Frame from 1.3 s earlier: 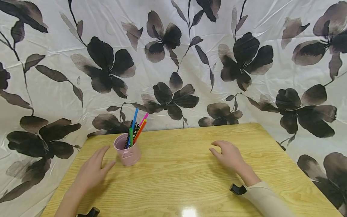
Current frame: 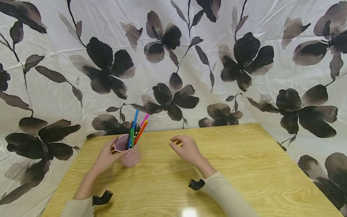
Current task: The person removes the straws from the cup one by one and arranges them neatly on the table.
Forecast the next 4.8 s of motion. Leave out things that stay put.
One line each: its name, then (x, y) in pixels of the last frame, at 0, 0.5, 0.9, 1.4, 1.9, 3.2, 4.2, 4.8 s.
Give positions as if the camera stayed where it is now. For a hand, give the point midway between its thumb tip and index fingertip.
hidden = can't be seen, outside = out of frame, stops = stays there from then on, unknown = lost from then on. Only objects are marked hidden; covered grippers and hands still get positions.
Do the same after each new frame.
red straw: (138, 137) (138, 137) (138, 137) (141, 135) (141, 132) (168, 131) (163, 155) (161, 158)
right hand: (165, 141) (149, 133) (144, 129) (139, 130) (139, 127) (166, 115) (158, 137) (157, 141)

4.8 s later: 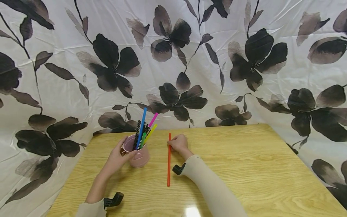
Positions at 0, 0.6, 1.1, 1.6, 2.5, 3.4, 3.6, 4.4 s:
yellow straw: (148, 137) (148, 137) (148, 137) (148, 137) (148, 137) (147, 139) (147, 139) (160, 124)
right hand: (164, 142) (163, 143) (163, 143) (162, 142) (152, 134) (142, 138) (142, 138) (158, 119)

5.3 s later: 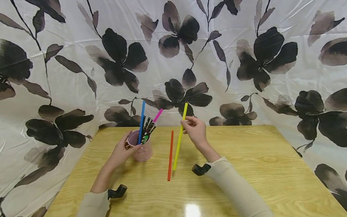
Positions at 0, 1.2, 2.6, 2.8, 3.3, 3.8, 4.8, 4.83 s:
yellow straw: (181, 137) (180, 154) stops
right hand: (177, 120) (175, 137) (174, 141) (174, 141) (174, 141) (166, 135) (142, 139) (142, 139)

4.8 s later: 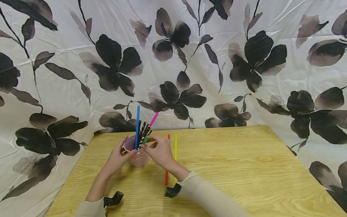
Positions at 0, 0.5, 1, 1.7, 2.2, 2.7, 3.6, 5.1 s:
green straw: (144, 142) (144, 142) (146, 138) (172, 126) (182, 133) (185, 144) (185, 156) (185, 159)
right hand: (138, 143) (138, 143) (141, 138) (167, 116) (178, 116) (180, 125) (178, 139) (178, 143)

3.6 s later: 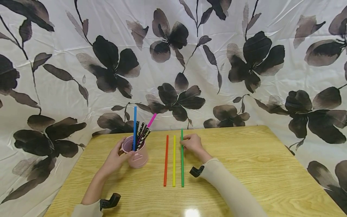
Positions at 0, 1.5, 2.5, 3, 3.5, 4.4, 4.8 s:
right hand: (176, 140) (176, 144) (176, 143) (164, 132) (152, 124) (147, 126) (146, 126)

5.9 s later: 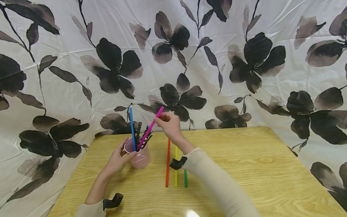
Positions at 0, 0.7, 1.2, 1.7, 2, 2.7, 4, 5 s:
magenta straw: (150, 128) (172, 108) (189, 123) (194, 145) (197, 152) (195, 158) (194, 161) (195, 161)
right hand: (150, 117) (176, 100) (189, 104) (189, 122) (190, 130) (186, 138) (186, 142) (185, 139)

